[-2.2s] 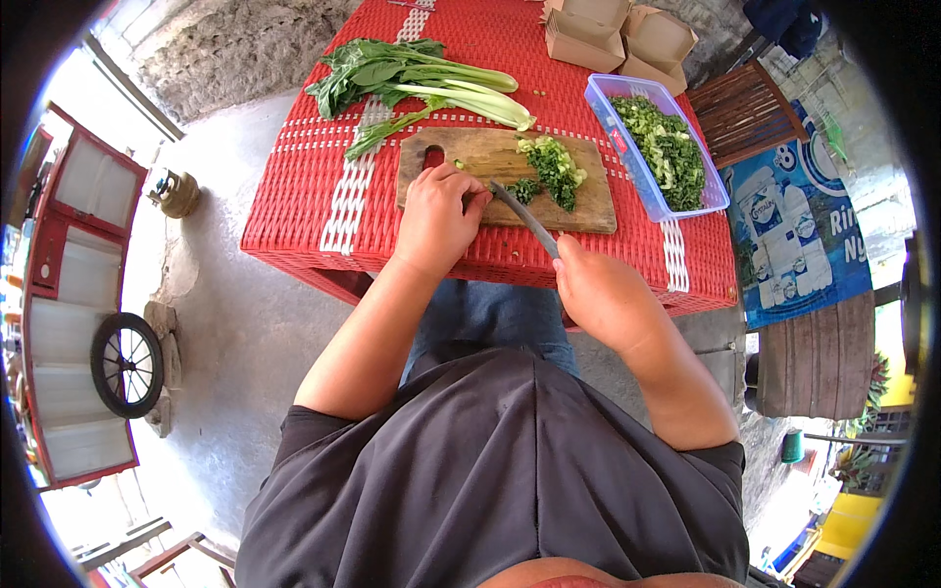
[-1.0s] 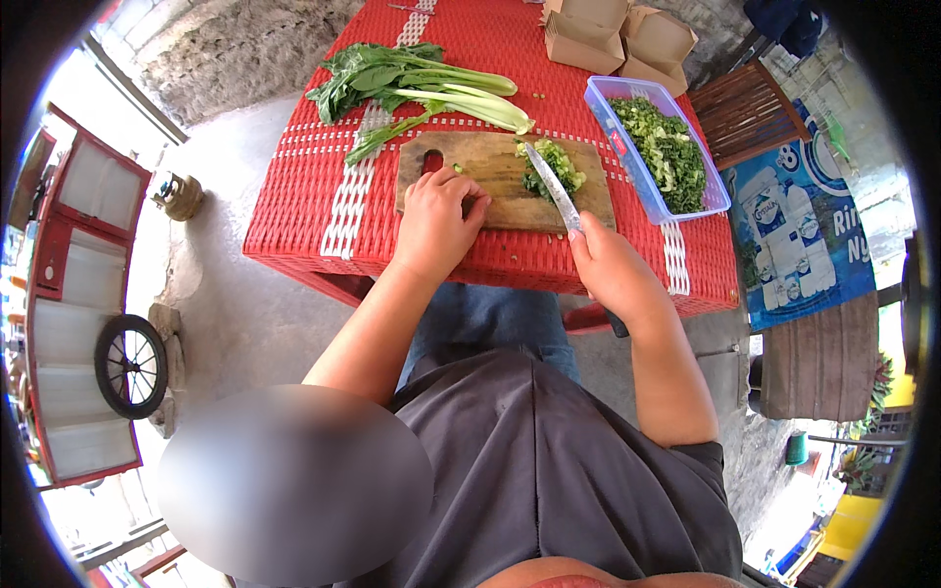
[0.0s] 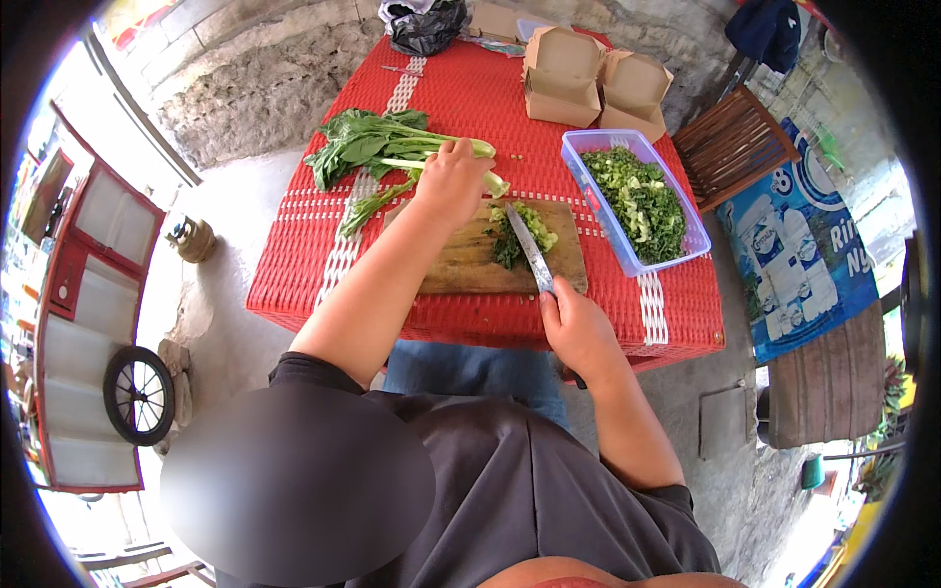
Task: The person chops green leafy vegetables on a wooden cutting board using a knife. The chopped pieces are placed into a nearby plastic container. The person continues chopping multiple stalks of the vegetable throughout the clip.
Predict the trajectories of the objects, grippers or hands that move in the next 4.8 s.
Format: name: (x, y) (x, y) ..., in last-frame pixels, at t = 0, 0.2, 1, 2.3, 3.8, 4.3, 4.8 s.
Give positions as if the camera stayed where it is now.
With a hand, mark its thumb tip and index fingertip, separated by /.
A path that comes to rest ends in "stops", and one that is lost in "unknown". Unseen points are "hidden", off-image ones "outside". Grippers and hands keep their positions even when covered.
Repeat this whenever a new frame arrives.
kitchen knife with black handle: (531, 253) (533, 253) (549, 252) (518, 205) (568, 238) (571, 240) (490, 275)
bunch of leafy greens with pale stems: (419, 166) (417, 163) (407, 182) (405, 177) (418, 175) stops
single long leafy green stalk: hidden hidden hidden hidden (414, 77) (385, 61) (329, 235)
left hand: (478, 188)/(491, 159) (477, 186)/(481, 165) (478, 209)/(472, 184) (495, 192)/(490, 169) (405, 20)/(417, 19) (397, 68)/(387, 44) (415, 205)/(401, 186)
right hand: (544, 296)/(553, 296) (545, 297)/(555, 299) (555, 297)/(561, 306) (527, 242)/(539, 243) (563, 283)/(561, 291) (565, 284)/(560, 290) (509, 306)/(521, 298)

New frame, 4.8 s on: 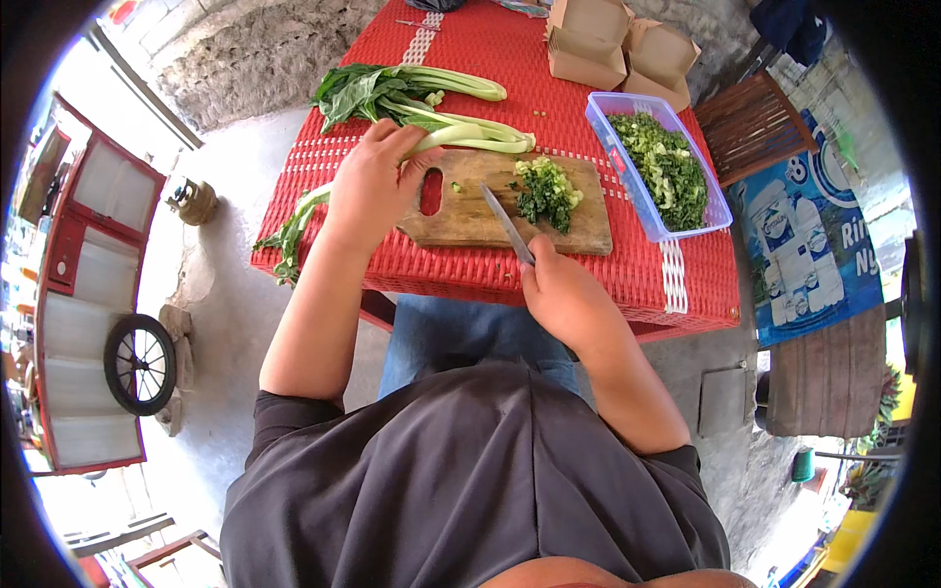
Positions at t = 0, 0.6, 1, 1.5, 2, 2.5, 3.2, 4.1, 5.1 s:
kitchen knife with black handle: (510, 231) (545, 216) (536, 217) (533, 219) (545, 238) (543, 235) (554, 250) (539, 229) (541, 231)
single long leafy green stalk: (341, 185) (378, 215) stops
left hand: (434, 154)/(420, 135) (512, 216)/(508, 198) (513, 214)/(509, 203) stops
right hand: (530, 264)/(541, 256) (560, 256)/(571, 250) (553, 261)/(563, 254) (552, 262)/(562, 259) (562, 282)/(573, 280) (560, 280)/(573, 279) (571, 294)/(584, 293) (557, 273)/(569, 272) (560, 277)/(572, 275)

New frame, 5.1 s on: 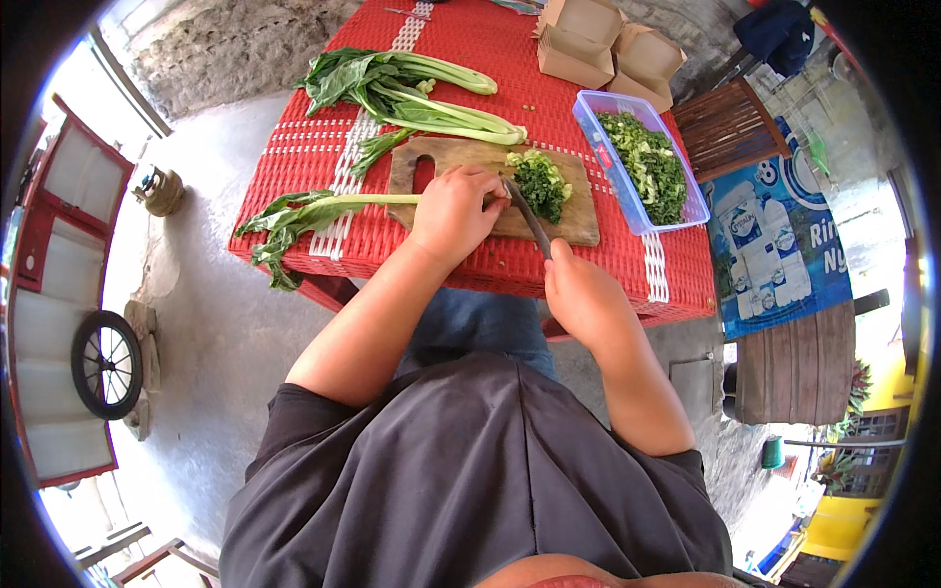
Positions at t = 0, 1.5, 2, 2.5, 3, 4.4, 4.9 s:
right hand: (549, 266)/(560, 264) (544, 271)/(554, 270) (532, 256)/(540, 253) (548, 275)/(557, 275) (543, 272)/(553, 268) (541, 267)/(550, 264) (550, 280)/(559, 279)

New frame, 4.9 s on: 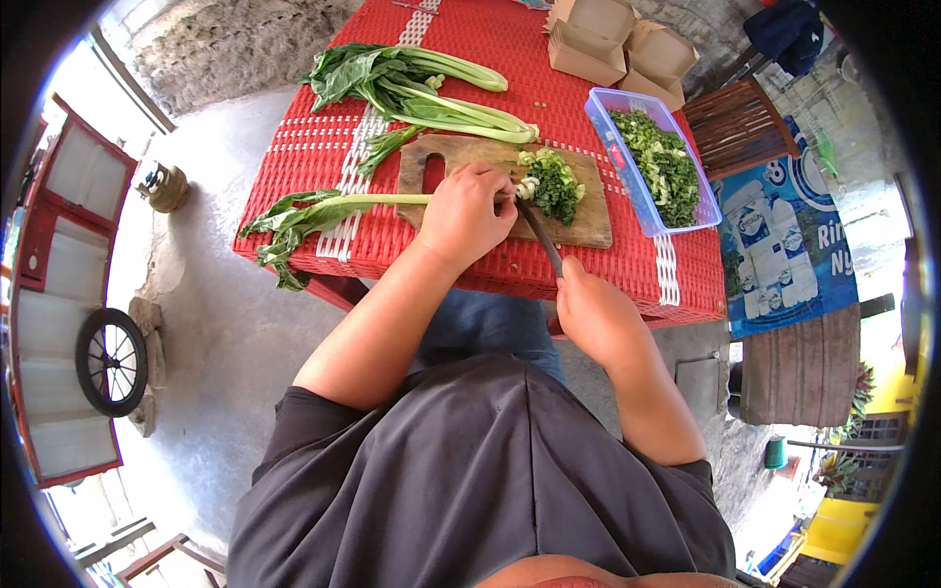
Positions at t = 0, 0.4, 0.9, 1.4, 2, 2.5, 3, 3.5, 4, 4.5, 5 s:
kitchen knife with black handle: (541, 237) (538, 227) (528, 218) (540, 226) (533, 214) (524, 213) (537, 220) (527, 215) (536, 232) (533, 222) (524, 213)
right hand: (561, 282)/(570, 280) (557, 275)/(568, 274) (546, 254)/(552, 252) (559, 272)/(571, 272) (549, 259)/(560, 257) (542, 246)/(548, 242) (558, 266)/(567, 265) (547, 257)/(556, 256) (558, 275)/(565, 271) (553, 266)/(564, 265) (543, 249)/(548, 243)

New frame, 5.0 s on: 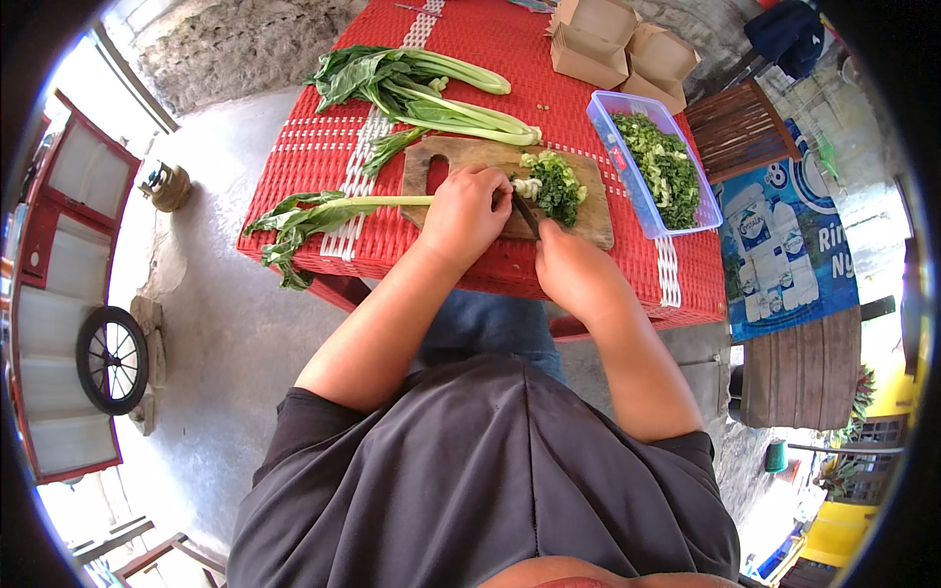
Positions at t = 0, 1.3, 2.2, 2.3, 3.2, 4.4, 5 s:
kitchen knife with black handle: (526, 215) (541, 228) (537, 234) (541, 234) (534, 231) (527, 227) (529, 221)
right hand: (545, 250)/(550, 245) (562, 275)/(572, 274) (559, 274)/(568, 271) (562, 277)/(572, 275) (557, 273)/(565, 270) (549, 269)/(556, 265) (548, 268)/(558, 265)

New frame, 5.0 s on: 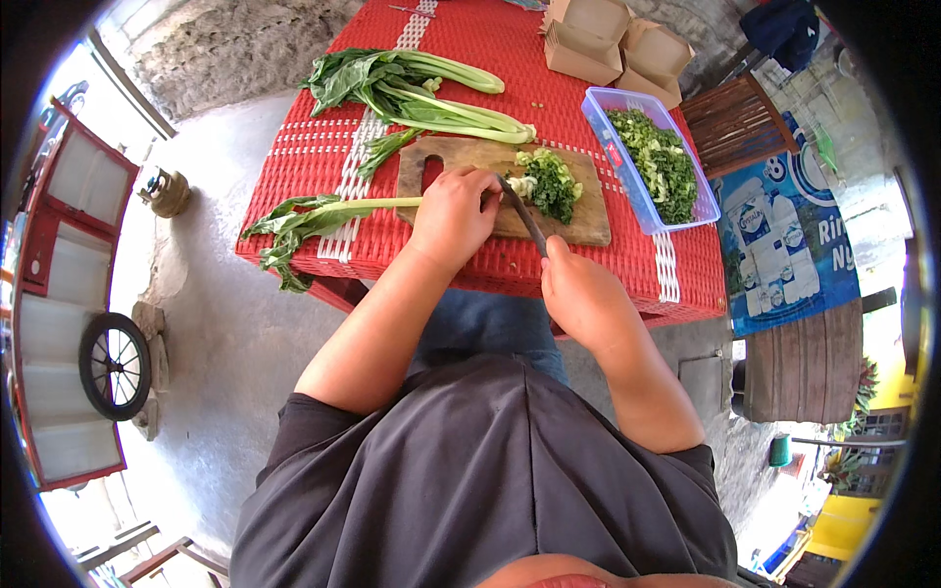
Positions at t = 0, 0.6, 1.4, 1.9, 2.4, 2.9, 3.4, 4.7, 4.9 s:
right hand: (546, 265)/(557, 262) (540, 258)/(548, 254) (537, 256)/(545, 251) (554, 274)/(564, 271) (542, 263)/(551, 259) (553, 274)/(560, 269) (546, 267)/(557, 266) (537, 262)/(548, 260) (528, 249)/(537, 246)

